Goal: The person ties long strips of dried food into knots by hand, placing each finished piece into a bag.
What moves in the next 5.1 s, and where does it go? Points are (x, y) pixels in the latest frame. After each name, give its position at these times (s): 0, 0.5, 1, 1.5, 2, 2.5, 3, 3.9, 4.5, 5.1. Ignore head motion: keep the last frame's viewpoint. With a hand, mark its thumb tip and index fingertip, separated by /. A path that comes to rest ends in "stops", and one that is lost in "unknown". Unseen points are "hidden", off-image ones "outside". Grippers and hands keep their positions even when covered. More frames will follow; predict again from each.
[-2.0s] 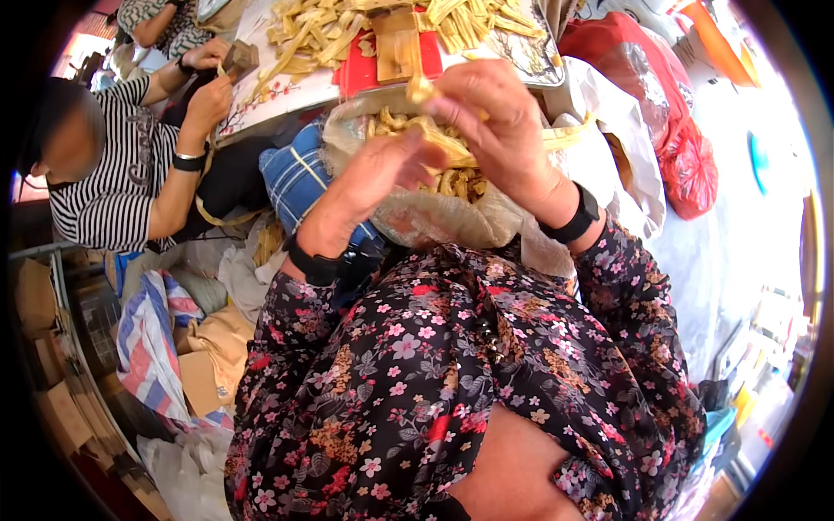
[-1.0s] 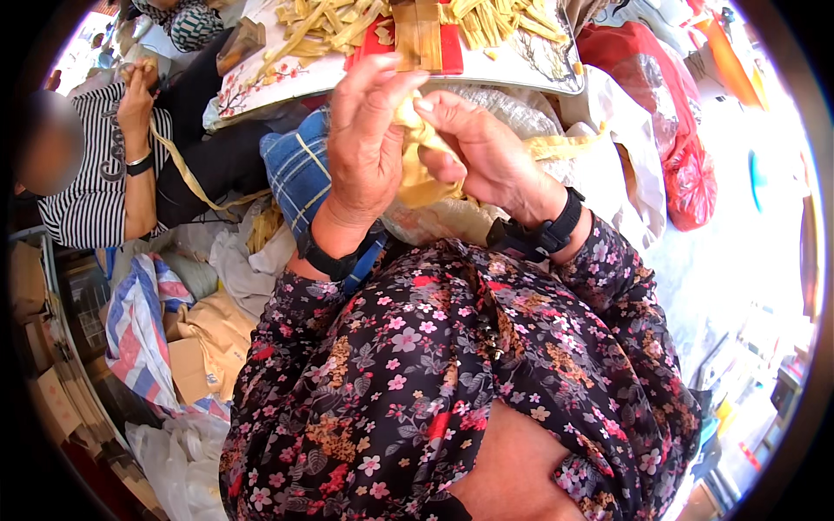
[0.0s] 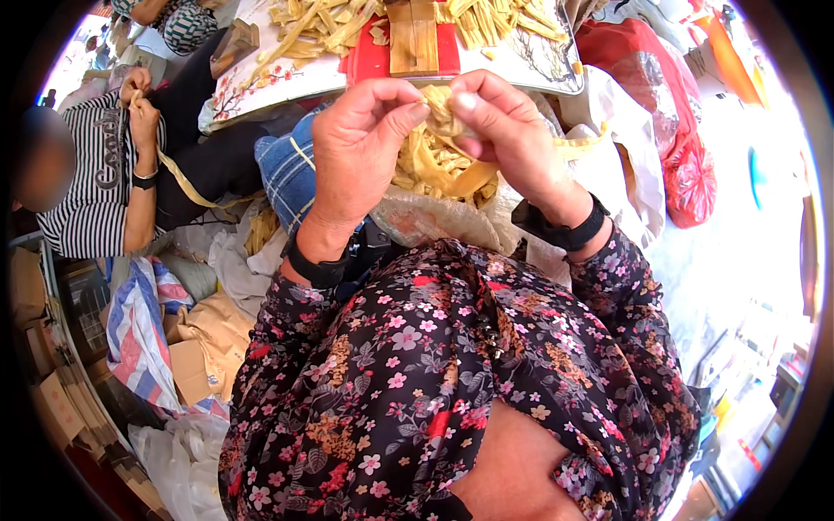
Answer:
long yellow dried tofu skin strip: (440, 115) (448, 149) (408, 108) (422, 33) (432, 54) (410, 101) (409, 135) (436, 110) (431, 142) (416, 45)
left hand: (420, 108)/(418, 95) (449, 159)/(445, 118) (401, 98)/(395, 92) (399, 34)/(401, 34) (408, 82)/(400, 72) (397, 105)/(416, 109) (385, 110)/(407, 84) (404, 101)/(400, 88) (416, 159)/(416, 141) (403, 48)/(406, 45)
right hand: (462, 94)/(448, 112) (451, 123)/(454, 134) (425, 130)/(440, 132) (443, 36)/(455, 50) (453, 57)/(463, 56) (413, 144)/(403, 138) (422, 106)/(413, 131) (471, 79)/(456, 105) (434, 153)/(447, 155) (445, 47)/(454, 59)

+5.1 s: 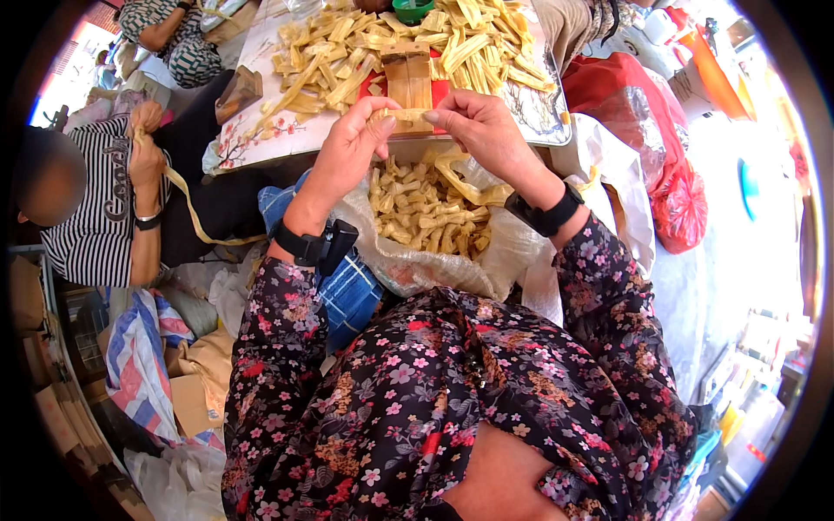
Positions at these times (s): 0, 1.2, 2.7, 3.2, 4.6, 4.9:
long yellow dried tofu skin strip: (409, 117) (402, 169) (430, 173) (426, 175) (420, 212) (425, 219)
left hand: (398, 122)/(401, 117) (384, 177)/(402, 180) (422, 180)/(417, 168) (421, 190)/(385, 133) (404, 215)/(417, 198) (407, 223)/(429, 201)
right hand: (434, 119)/(442, 129) (407, 205)/(399, 205) (445, 160)/(427, 176) (451, 173)/(443, 183) (428, 206)/(425, 196) (428, 212)/(427, 208)

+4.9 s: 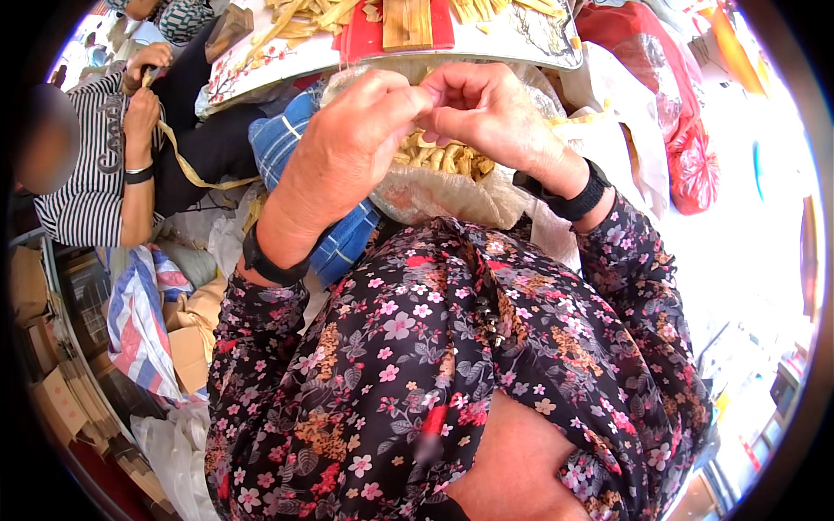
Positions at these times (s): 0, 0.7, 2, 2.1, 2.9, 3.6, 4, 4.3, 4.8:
long yellow dried tofu skin strip: (424, 124) (394, 112) (396, 99) (391, 97) (396, 93) (397, 12) outside outside (454, 12)
yellow tofu skin knot: hidden hidden hidden hidden hidden hidden hidden (360, 20) outside
left hand: (401, 128)/(429, 97) (386, 107)/(410, 84) (377, 122)/(378, 104) (375, 114)/(374, 100) (343, 91)/(351, 77) (366, 15)/(367, 11) outside (357, 16)/(350, 19) outside
right hand: (428, 115)/(426, 111) (421, 113)/(412, 97) (423, 115)/(419, 107) (422, 108)/(419, 90) (434, 108)/(433, 119) (430, 9)/(442, 30) outside outside/(472, 14) (465, 30)/(470, 18)

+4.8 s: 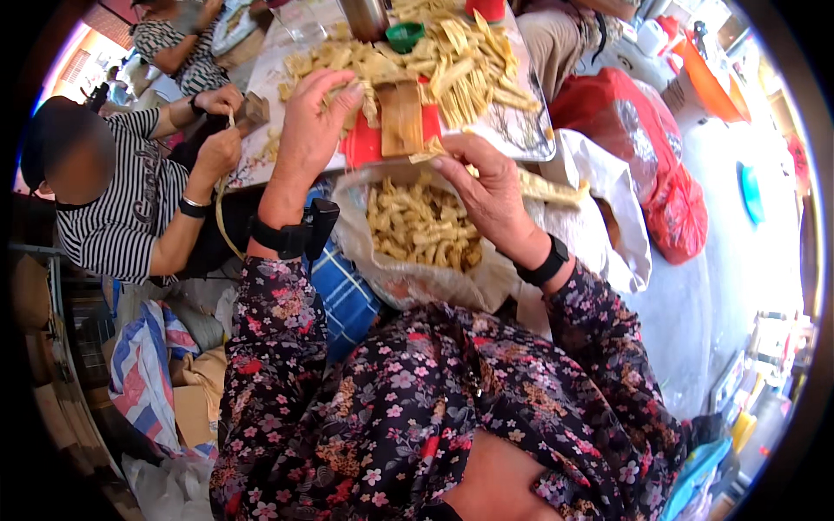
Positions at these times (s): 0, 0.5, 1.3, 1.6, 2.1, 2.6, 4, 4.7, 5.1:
long yellow dried tofu skin strip: (433, 154) (404, 223) (398, 215) (402, 215) (410, 219) (413, 206) (390, 220) (401, 116) (425, 135)
left hand: (358, 86)/(349, 82) (402, 194)/(416, 202) (390, 202)/(399, 177) (397, 211)/(403, 193) (407, 212)/(406, 200) (408, 219)/(401, 198) (376, 208)/(376, 205) (387, 123)/(387, 123) (376, 156)/(386, 153)
right hand: (440, 168)/(444, 156) (396, 277)/(392, 264) (407, 195)/(390, 204) (411, 198)/(400, 218) (416, 225)/(407, 220) (433, 211)/(410, 222) (406, 229)/(418, 234) (419, 118)/(428, 128) (436, 141)/(441, 143)

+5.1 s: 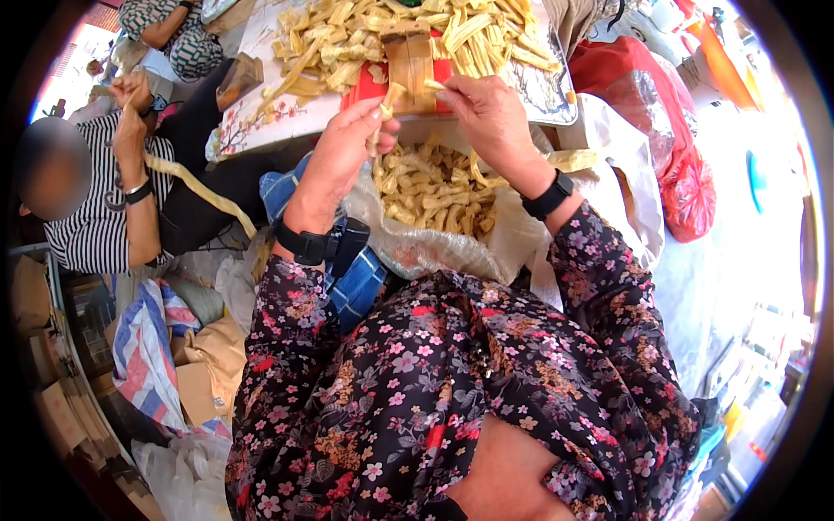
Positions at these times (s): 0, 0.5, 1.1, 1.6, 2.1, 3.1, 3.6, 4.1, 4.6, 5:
long yellow dried tofu skin strip: (438, 87) (448, 139) (429, 141) (396, 159) (392, 163) (416, 151) (411, 195) (420, 177) (396, 91) (406, 63)
yellow tofu skin knot: (386, 111) (383, 133) hidden hidden hidden hidden hidden hidden hidden hidden
left hand: (382, 111)/(393, 107) (378, 132)/(385, 113) (402, 154)/(424, 155) (383, 162)/(397, 136) (391, 163)/(400, 161) (410, 165)/(408, 149) (378, 192)/(377, 183) (402, 189)/(413, 159) (388, 97)/(393, 91) (390, 66)/(393, 68)
right hand: (450, 94)/(456, 97) (448, 130)/(442, 137) (403, 217)/(393, 203) (410, 134)/(402, 150) (409, 175)/(411, 170) (435, 153)/(435, 150) (454, 178)/(455, 188) (421, 183)/(433, 199) (424, 94)/(434, 110) (427, 61)/(438, 75)

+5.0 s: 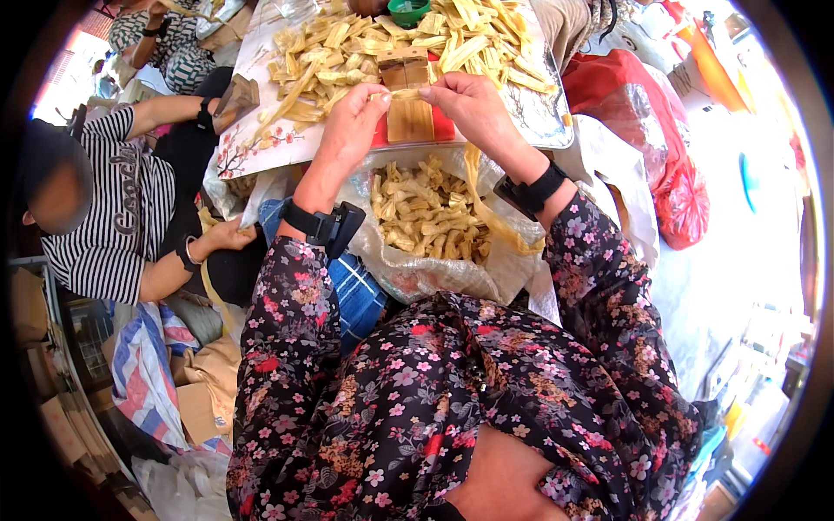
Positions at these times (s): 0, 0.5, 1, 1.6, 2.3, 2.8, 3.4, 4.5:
long yellow dried tofu skin strip: (407, 94) (414, 134) (420, 185) (421, 203) (424, 182) (425, 187) (429, 205) (437, 193)
left hand: (390, 97)/(393, 99) (419, 177)/(431, 185) (422, 192)/(438, 191) (411, 176)/(410, 174) (422, 194)/(430, 181) (412, 184)/(428, 194) (405, 194)/(419, 174) (428, 204)/(427, 193)
right hand: (428, 93)/(438, 106) (434, 157)/(433, 141) (419, 185)/(420, 182) (432, 179)/(419, 197) (437, 182)/(430, 165) (434, 184)/(436, 179) (434, 181)/(437, 191) (435, 222)/(445, 200)

